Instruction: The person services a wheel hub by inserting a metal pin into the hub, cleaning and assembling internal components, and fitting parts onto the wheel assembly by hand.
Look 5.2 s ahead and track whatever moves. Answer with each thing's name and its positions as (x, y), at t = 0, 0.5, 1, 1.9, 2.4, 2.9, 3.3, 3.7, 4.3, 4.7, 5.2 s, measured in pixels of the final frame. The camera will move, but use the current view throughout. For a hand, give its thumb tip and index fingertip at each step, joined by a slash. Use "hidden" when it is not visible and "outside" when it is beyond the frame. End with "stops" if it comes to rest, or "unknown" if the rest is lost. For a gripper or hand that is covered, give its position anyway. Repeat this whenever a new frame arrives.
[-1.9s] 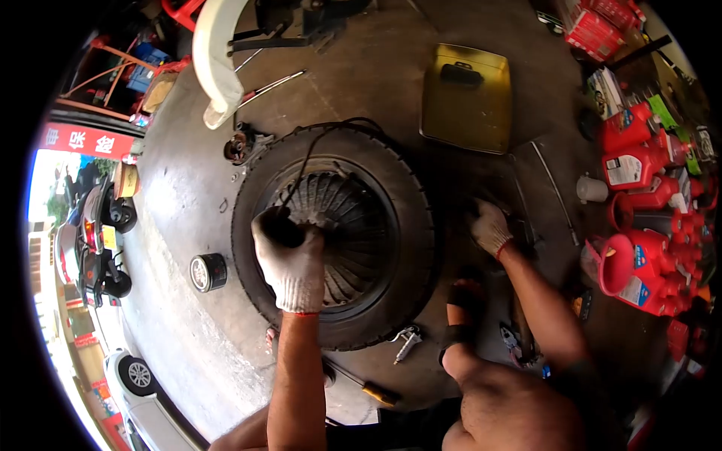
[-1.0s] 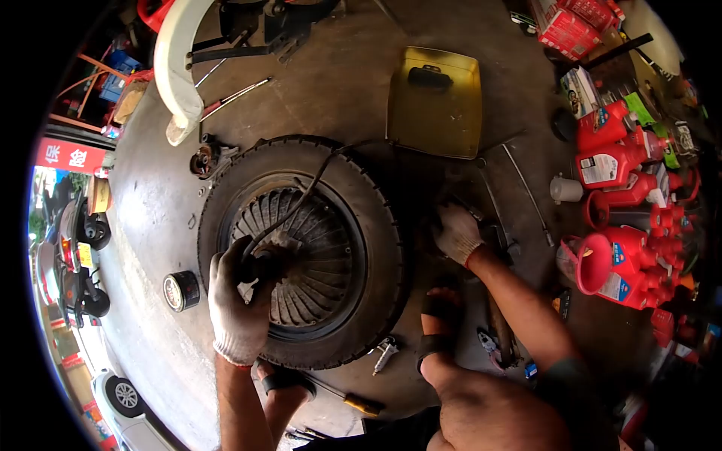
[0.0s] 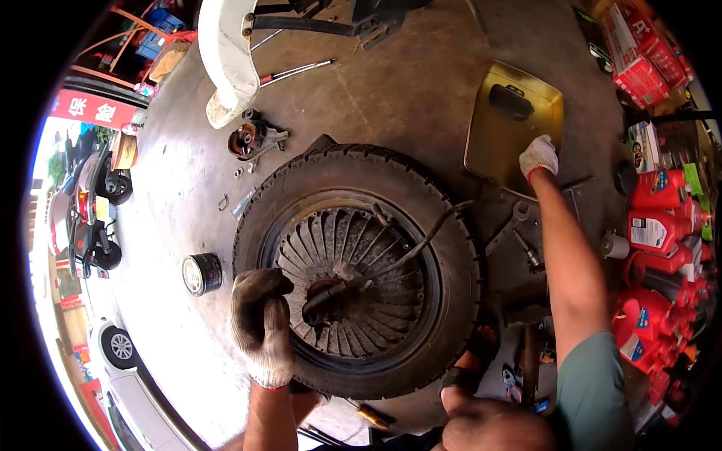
metal socket with long hex bit: (526, 248) (526, 248) (526, 248) (526, 248) (526, 248) (531, 247) (528, 244) (537, 240) (541, 246) stops
dark rusty metal hub ring: (262, 307) (246, 343) (517, 323) (500, 317) (513, 323) (507, 316) (508, 325) (508, 323) (510, 316) (500, 333) (514, 311)
left hand: (272, 300)/(274, 276) (263, 335)/(263, 311) (502, 305)/(528, 292) (497, 307)/(511, 309) (506, 303)/(517, 310) (522, 304)/(516, 299) (500, 303)/(511, 310) (503, 304)/(511, 308) (511, 305)/(513, 307) (513, 312)/(519, 331) (510, 301)/(524, 315)
right hand: (530, 156)/(539, 151) (529, 150)/(542, 142) (530, 306)/(527, 288) (541, 180)/(542, 173) (541, 228)/(550, 219) (541, 275)/(541, 262) (538, 271)/(535, 262) (541, 270)/(538, 263) (536, 292)/(541, 280) (562, 181)/(560, 174) (542, 180)/(541, 177)

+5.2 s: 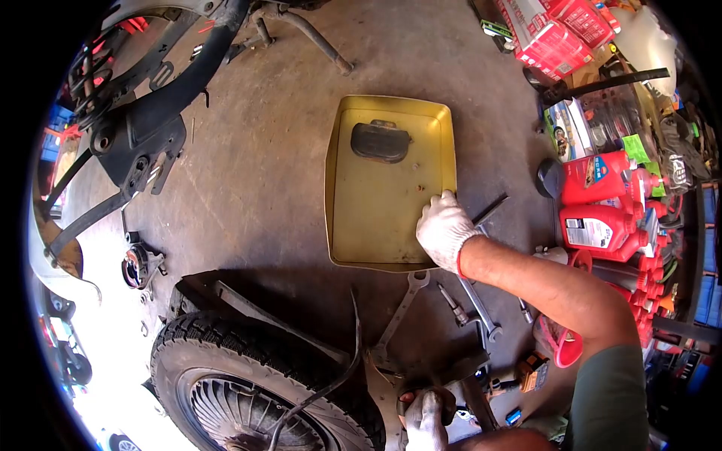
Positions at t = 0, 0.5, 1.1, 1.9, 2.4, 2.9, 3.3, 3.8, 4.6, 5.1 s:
metal socket with long hex bit: (452, 303) (452, 303) (452, 303) (452, 303) (452, 303) (452, 303) (452, 303) (452, 303) outside outside
dark rusty metal hub ring: (426, 404) (417, 417) outside outside outside outside outside outside hidden hidden
left hand: (420, 395)/(440, 403) (427, 408)/(442, 409) outside outside outside outside outside outside outside outside
right hand: (437, 234)/(436, 227) (438, 236)/(440, 233) (407, 264)/(408, 240) outside outside outside/(307, 450) (378, 410)/(379, 395) (454, 302)/(465, 291) outside outside

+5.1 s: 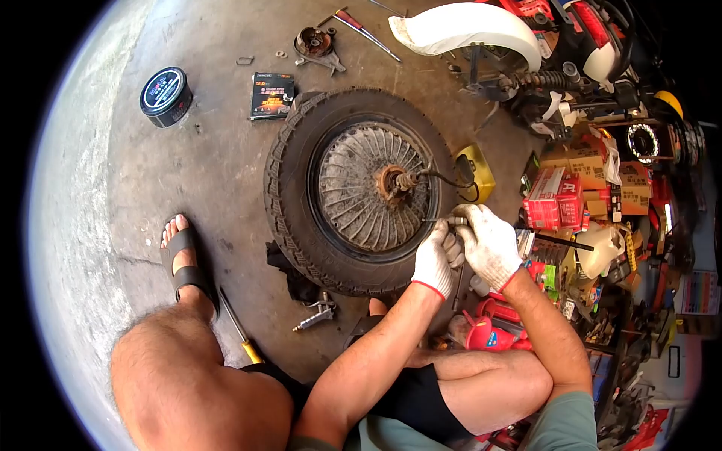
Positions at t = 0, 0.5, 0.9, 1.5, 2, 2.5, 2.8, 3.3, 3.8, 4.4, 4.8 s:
left hand: (440, 219)/(450, 224) (438, 217)/(445, 225) (436, 216)/(441, 227) (432, 214)/(443, 223) (433, 214)/(444, 222) (433, 215)/(444, 222) (433, 215)/(444, 221) (432, 215)/(443, 221) (439, 231)/(449, 224) (434, 224)/(441, 227) (386, 190)/(390, 192)
right hand: (463, 228)/(461, 213) (460, 226)/(456, 213) (455, 225)/(453, 212) (447, 222)/(452, 210) (447, 225)/(457, 210) (446, 221)/(453, 207) (463, 232)/(465, 214) (455, 221)/(460, 207) (448, 225)/(457, 211) (451, 223)/(461, 212) (465, 217)/(477, 208)

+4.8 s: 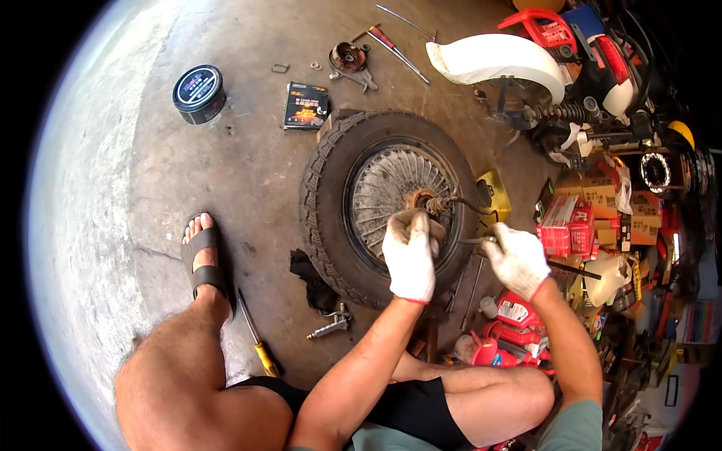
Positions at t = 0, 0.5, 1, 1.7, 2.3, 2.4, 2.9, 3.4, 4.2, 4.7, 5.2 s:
metal socket with long hex bit: (479, 240) (455, 200) (447, 201) (413, 166) (386, 150) (382, 150) (381, 147) (383, 160) (388, 156) (377, 154) (391, 152)
left hand: (419, 214)/(422, 215) (393, 191)/(407, 190) (400, 190)/(414, 190) (371, 173)/(385, 174) (365, 170)/(373, 167) (364, 168)/(371, 166) (365, 172)/(377, 163) (373, 177)/(380, 170) (371, 158)/(384, 163) stops
right hand: (487, 243)/(498, 236) (472, 212)/(472, 191) (464, 213)/(462, 191) (429, 172)/(429, 159) (398, 150)/(398, 139) (395, 148)/(397, 138) (395, 144)/(395, 135) (403, 167)/(391, 150) (397, 156)/(402, 140) (371, 150)/(384, 135) (394, 155)/(398, 134)

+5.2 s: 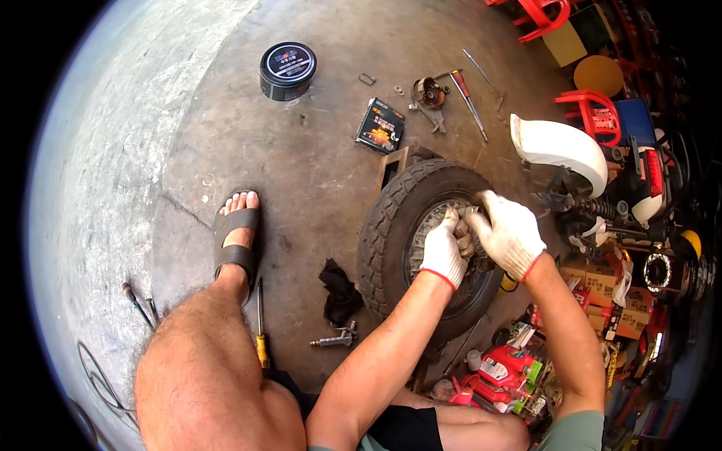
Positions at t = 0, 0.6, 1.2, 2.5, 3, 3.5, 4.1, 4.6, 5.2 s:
metal socket with long hex bit: (470, 211) (467, 211) (460, 212) (510, 340) (501, 350) (499, 348) (489, 334) (476, 319) (477, 322)
left hand: (445, 207)/(459, 214) (448, 206)/(464, 213) (454, 257)/(461, 242) (473, 336)/(473, 330) (472, 323)/(474, 320) (469, 324)/(475, 324) (458, 316)/(466, 318) (452, 318)/(464, 311) (463, 311)/(467, 324)
right hand: (473, 214)/(481, 198) (465, 215)/(476, 201) (461, 217)/(477, 207) (522, 347)/(524, 338) (509, 363)/(517, 352) (505, 359)/(514, 349) (495, 343)/(504, 336) (481, 326)/(491, 319) (472, 327)/(485, 313)

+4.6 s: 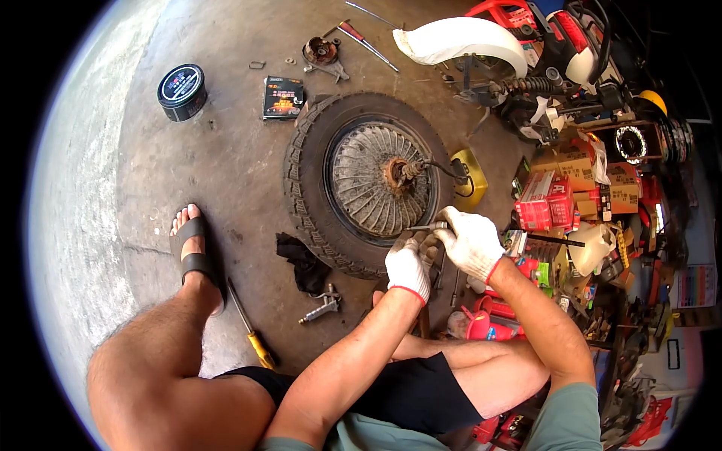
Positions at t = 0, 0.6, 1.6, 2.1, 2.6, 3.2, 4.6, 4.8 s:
metal socket with long hex bit: (430, 227) (427, 227) (424, 226) (429, 226) (427, 226) (425, 225) (469, 190) (459, 196)
left hand: (410, 237)/(419, 227) (417, 225)/(424, 236) (415, 222)/(426, 229) (413, 221)/(426, 230) (412, 222)/(428, 225) (411, 221)/(425, 231) (392, 186)/(418, 181) (375, 182)/(409, 169)
right hand: (439, 232)/(447, 221) (422, 233)/(432, 215) (421, 231)/(433, 223) (429, 231)/(437, 219) (437, 232)/(448, 220) (436, 234)/(448, 222) (490, 198)/(486, 189) (473, 206)/(471, 192)

